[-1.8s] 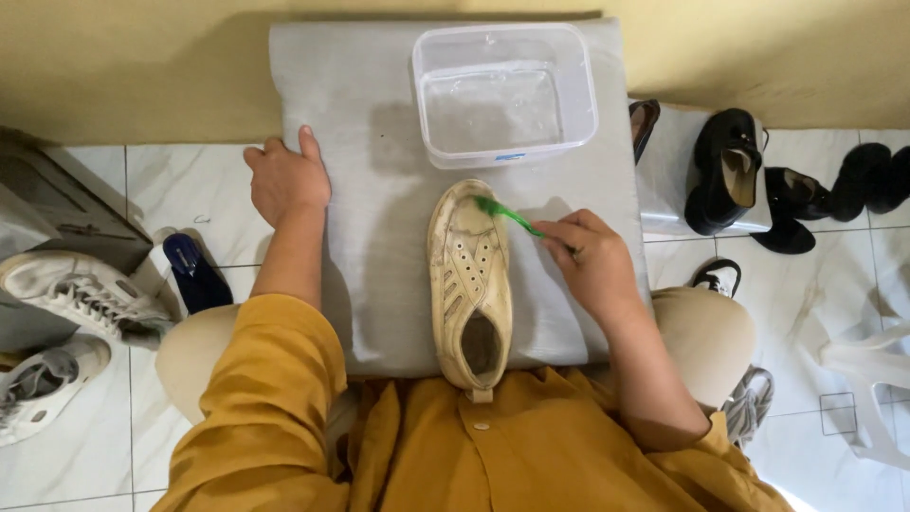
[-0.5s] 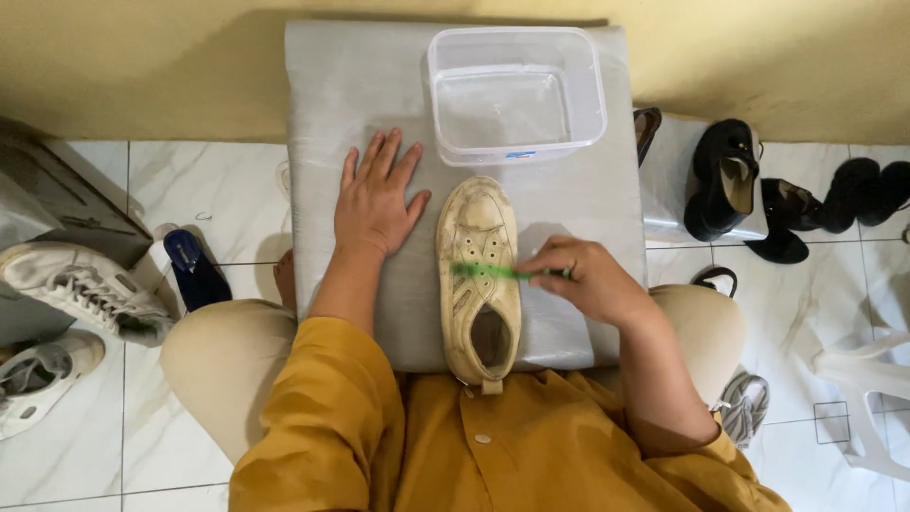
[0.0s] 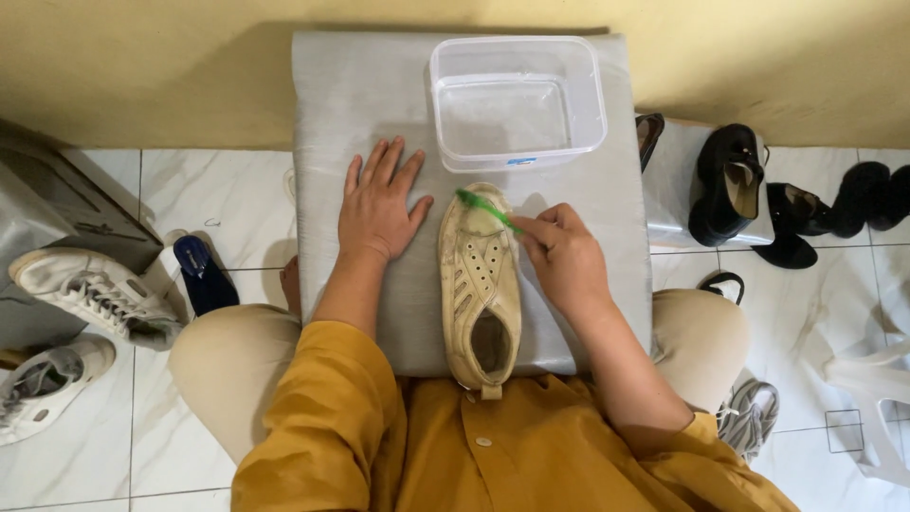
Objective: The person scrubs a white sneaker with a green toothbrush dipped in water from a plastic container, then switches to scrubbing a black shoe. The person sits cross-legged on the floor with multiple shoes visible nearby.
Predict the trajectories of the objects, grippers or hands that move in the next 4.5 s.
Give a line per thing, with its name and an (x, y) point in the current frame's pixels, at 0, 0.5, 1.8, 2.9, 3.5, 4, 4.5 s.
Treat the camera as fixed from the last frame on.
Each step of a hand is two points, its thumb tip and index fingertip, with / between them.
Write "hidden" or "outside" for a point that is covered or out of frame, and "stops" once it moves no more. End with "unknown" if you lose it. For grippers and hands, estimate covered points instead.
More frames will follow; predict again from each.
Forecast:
green toothbrush: (503, 216) (519, 287) (566, 310) (525, 300) (518, 246) (540, 302) (525, 253)
right hand: (525, 241)/(515, 226) (542, 297)/(527, 287) (591, 324)/(576, 315) (546, 310)/(531, 302) (538, 268)/(529, 256) (563, 313)/(547, 304) (547, 274)/(537, 262)

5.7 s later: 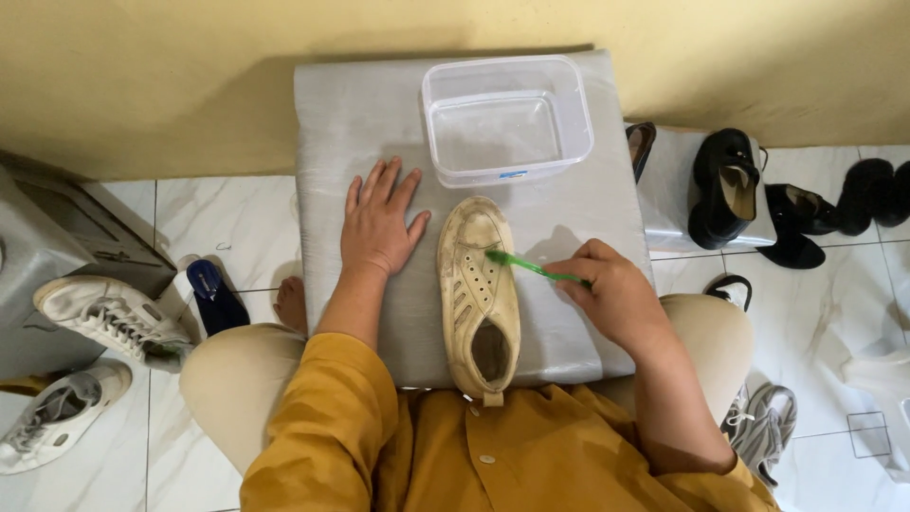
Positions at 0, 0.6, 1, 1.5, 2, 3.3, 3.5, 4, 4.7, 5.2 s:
green toothbrush: (536, 267) (509, 280) (508, 292) (532, 302) (536, 260) (526, 257) (517, 315) (512, 297) (532, 303) (555, 283)
right hand: (561, 286)/(550, 276) (533, 295)/(521, 286) (531, 304)/(518, 291) (552, 312)/(537, 301) (555, 277)/(546, 264) (548, 275)/(536, 263) (540, 318)/(524, 310) (533, 309)/(520, 297) (553, 314)/(536, 303) (580, 297)/(567, 282)

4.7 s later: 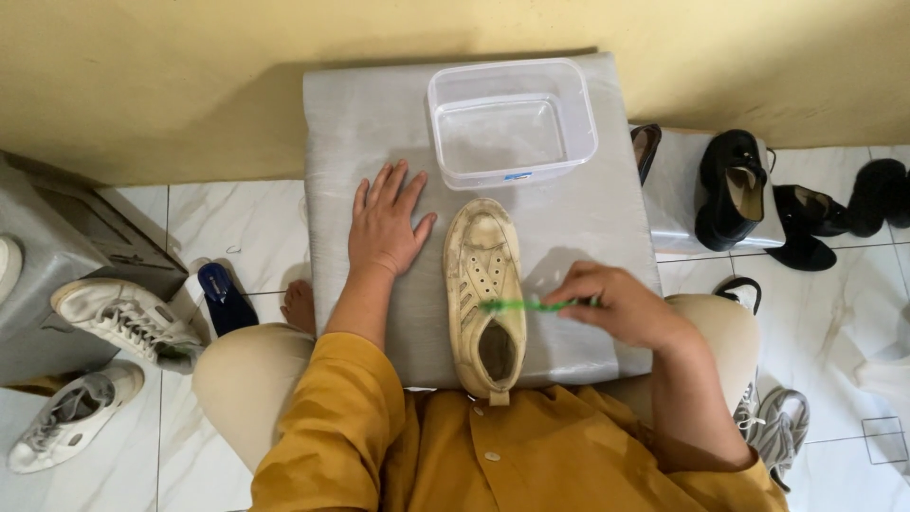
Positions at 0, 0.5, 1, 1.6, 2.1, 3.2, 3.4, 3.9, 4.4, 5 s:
green toothbrush: (537, 304) (561, 285) (545, 309) (514, 241) (544, 298) (547, 268) (533, 302) (540, 280) (538, 278) (534, 267)
left hand: (436, 214)/(423, 176) (435, 213)/(423, 176) (436, 214)/(424, 177) (435, 213)/(424, 176) (437, 212)/(424, 176) (437, 210)/(425, 173) (423, 210)/(423, 185) (461, 311)/(472, 288) (436, 320)/(440, 299) (441, 327)/(439, 315)
right hand: (558, 315)/(541, 304) (585, 298)/(573, 283) (566, 318)/(554, 308) (534, 260)/(525, 249) (565, 311)/(550, 299) (568, 287)/(558, 272) (553, 317)/(540, 303) (562, 294)/(551, 279) (560, 293)/(549, 279) (559, 287)/(544, 267)

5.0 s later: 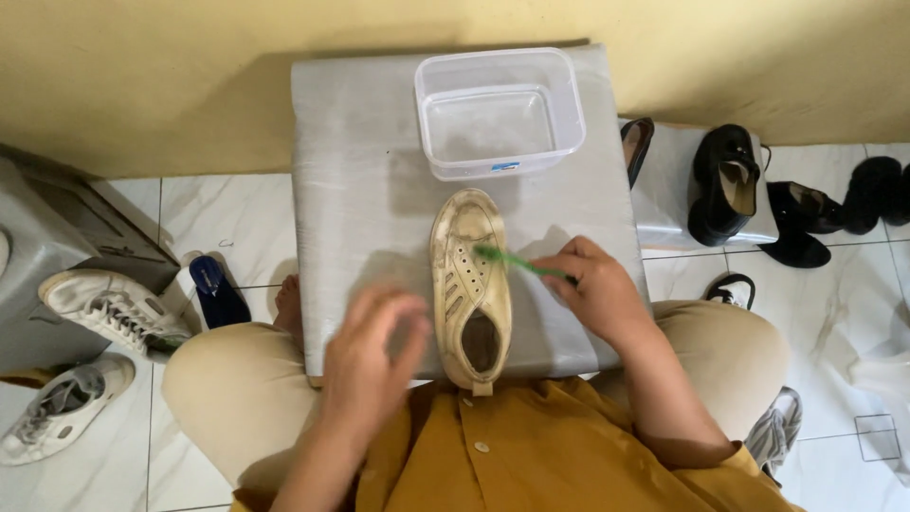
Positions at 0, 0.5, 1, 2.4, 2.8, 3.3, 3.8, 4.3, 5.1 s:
green toothbrush: (523, 263) (512, 232) (517, 217) (507, 265) (507, 265) (508, 278) (507, 275) (505, 248) (504, 268)
dirty off-white laceless sneaker: (471, 289) (471, 289) (472, 286) (472, 269) stops
left hand: (426, 321)/(425, 310) (415, 291)/(396, 248) (453, 245)/(447, 205) (448, 240)/(450, 204) stops
right hand: (548, 282)/(534, 263) (543, 245)/(531, 238) (546, 235)/(537, 223) (527, 266)/(516, 265) (526, 269)/(516, 266) (528, 275)/(519, 277) (523, 276)/(511, 273) (532, 237)/(520, 240) (525, 257)/(513, 260)

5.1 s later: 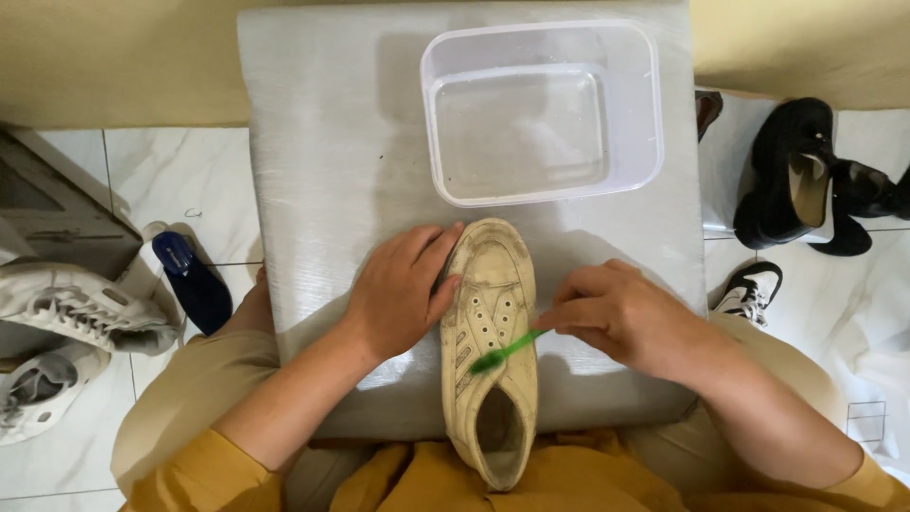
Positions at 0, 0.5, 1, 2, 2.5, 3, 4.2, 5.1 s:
green toothbrush: (529, 337) (545, 313) (539, 314) (557, 293) (542, 318) (538, 307) (536, 289) (543, 323)
right hand: (556, 324)/(541, 329) (572, 304)/(561, 304) (566, 307)/(553, 311) (595, 291)/(571, 283) (577, 318)/(550, 310) (572, 307)/(563, 304) (574, 300)/(557, 296) (571, 331)/(548, 321)

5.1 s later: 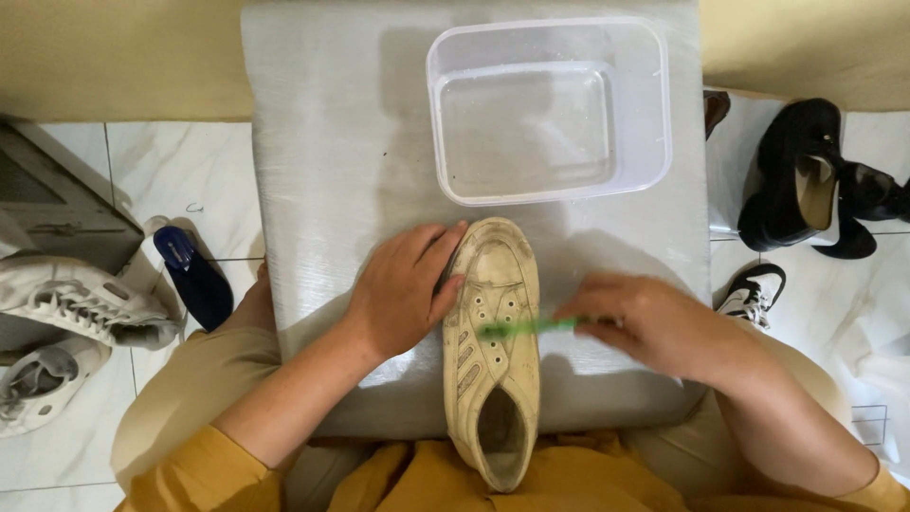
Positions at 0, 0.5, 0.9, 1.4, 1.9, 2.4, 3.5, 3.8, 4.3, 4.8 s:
green toothbrush: (546, 324) (549, 333) (549, 334) (561, 331) (560, 352) (584, 392) (668, 242) (596, 152) (518, 139) (635, 105)
dirty off-white laceless sneaker: (492, 351) (492, 351) (492, 351) (492, 351) (490, 345) (493, 397) (441, 328) (448, 343) (454, 320) (458, 319)
left hand: (459, 276)/(460, 227) (461, 275)/(463, 228) (462, 275)/(462, 226) (461, 276)/(460, 224) (463, 280)/(459, 232) (507, 489)/(484, 375) (349, 347)/(305, 300) (382, 362)/(326, 309) (379, 334)/(343, 283) (376, 332)/(340, 280)
right hand: (575, 333)/(551, 323) (580, 337)/(562, 333) (578, 338)/(565, 333) (591, 336)/(566, 329) (587, 358)/(579, 350) (607, 408)/(586, 393) (671, 291)/(679, 262) (633, 195)/(619, 159) (577, 154)/(549, 143) (684, 171)/(670, 128)

